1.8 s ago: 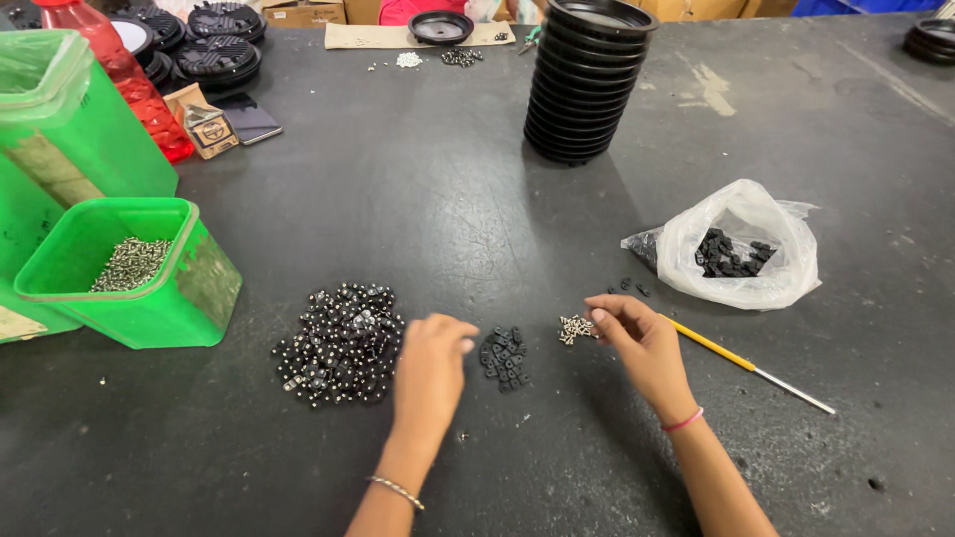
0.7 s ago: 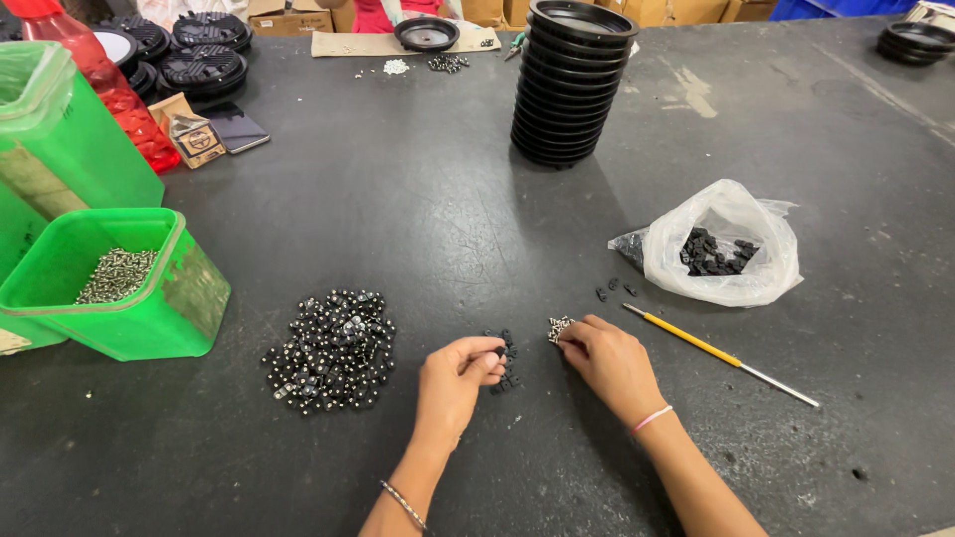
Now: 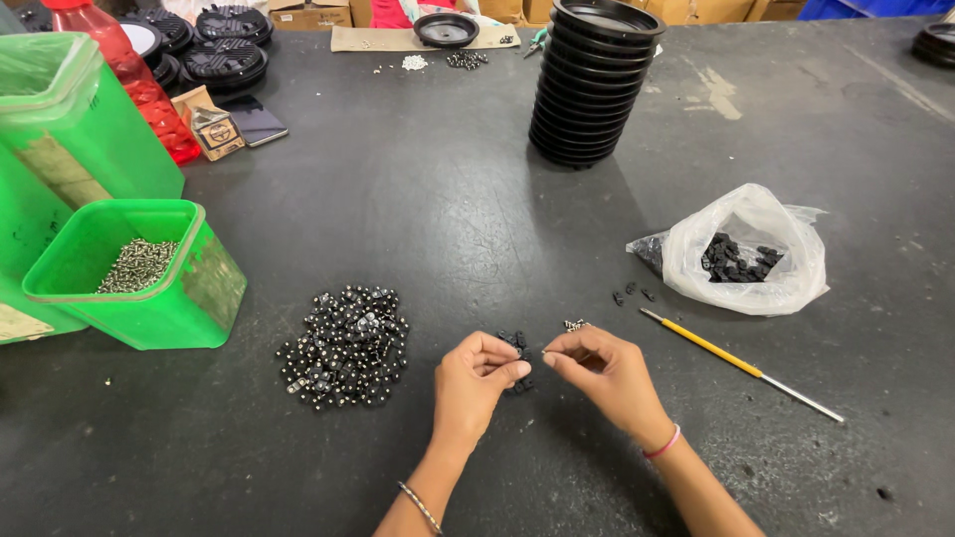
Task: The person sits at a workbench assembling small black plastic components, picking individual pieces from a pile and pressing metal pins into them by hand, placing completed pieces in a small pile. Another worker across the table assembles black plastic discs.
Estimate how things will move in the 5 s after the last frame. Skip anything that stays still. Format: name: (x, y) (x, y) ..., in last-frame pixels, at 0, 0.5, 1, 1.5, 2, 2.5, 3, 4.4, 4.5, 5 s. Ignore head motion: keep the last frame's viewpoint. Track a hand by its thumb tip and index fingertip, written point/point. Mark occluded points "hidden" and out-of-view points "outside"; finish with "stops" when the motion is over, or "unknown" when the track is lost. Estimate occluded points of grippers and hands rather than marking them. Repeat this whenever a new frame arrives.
left hand: (525, 365)/(514, 357) (526, 369)/(524, 351) (535, 367)/(525, 348) (512, 343)/(509, 344) (519, 351)/(522, 340) (522, 356)/(522, 349) (527, 358)/(526, 351) (455, 338)/(460, 324) (478, 349)/(479, 335) (490, 345)/(484, 343)
right hand: (553, 360)/(553, 354) (547, 367)/(547, 360) (553, 364)/(545, 357) (584, 340)/(581, 327) (572, 352)/(569, 342) (556, 348)/(557, 339) (541, 358)/(545, 349) (596, 320)/(591, 308) (598, 326)/(596, 313) (576, 348)/(568, 337)

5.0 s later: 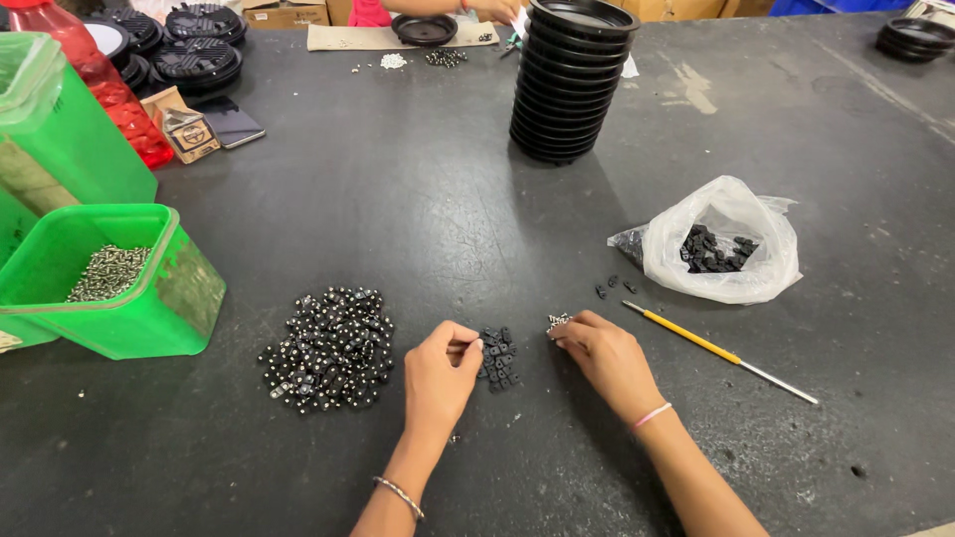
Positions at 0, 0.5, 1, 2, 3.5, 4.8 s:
small black plastic piece: (479, 340) (507, 349) (518, 348) (508, 338) (516, 339) hidden
small metal pin: hidden (547, 339) (523, 349) hidden hidden hidden
left hand: (478, 344)/(472, 342) (507, 357)/(505, 341) (513, 356)/(512, 348) (504, 344)/(505, 335) (512, 352)/(512, 340) (413, 319)/(409, 315)
right hand: (563, 344)/(555, 334) (555, 346)/(551, 331) (534, 357)/(530, 347) (569, 324)/(566, 306) (543, 345)/(535, 337) (551, 342)/(548, 307)

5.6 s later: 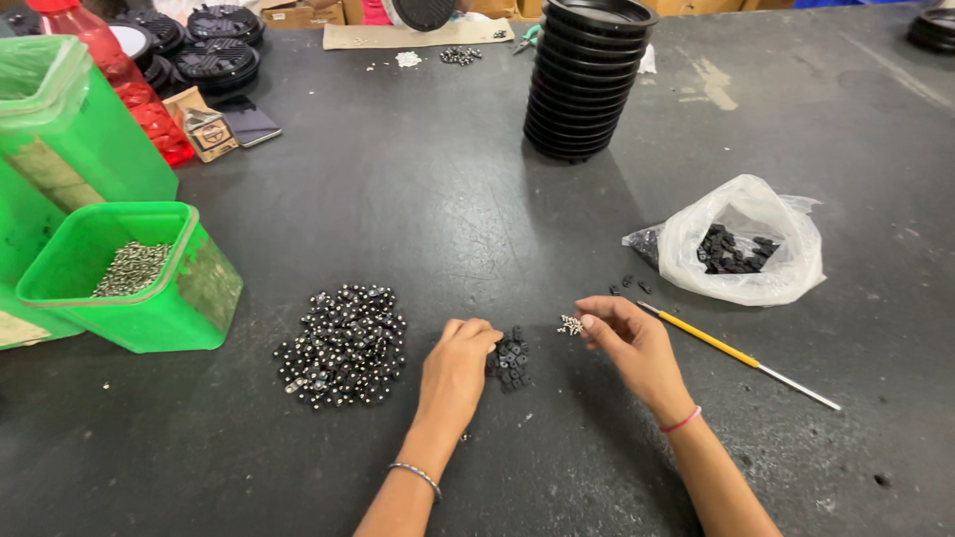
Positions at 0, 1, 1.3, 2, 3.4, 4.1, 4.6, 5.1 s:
small black plastic piece: hidden (505, 337) (528, 346) (533, 351) (504, 338) (510, 339) (530, 344) (533, 348)
small metal pin: hidden (555, 326) (535, 344) hidden hidden hidden hidden hidden
small metal pin: hidden hidden hidden hidden hidden (561, 319) (539, 342) hidden
left hand: (487, 350)/(499, 337) (504, 345)/(503, 332) (520, 356)/(519, 343) (525, 357)/(525, 348) (508, 345)/(507, 341) (514, 346)/(515, 345) (525, 353)/(523, 341) (529, 357)/(526, 347)
right hand: (588, 321)/(580, 306) (564, 336)/(564, 325) (547, 352)/(541, 341) (546, 356)/(536, 345) (574, 336)/(563, 327) (565, 333)/(566, 322) (552, 351)/(548, 340) (546, 355)/(539, 336)

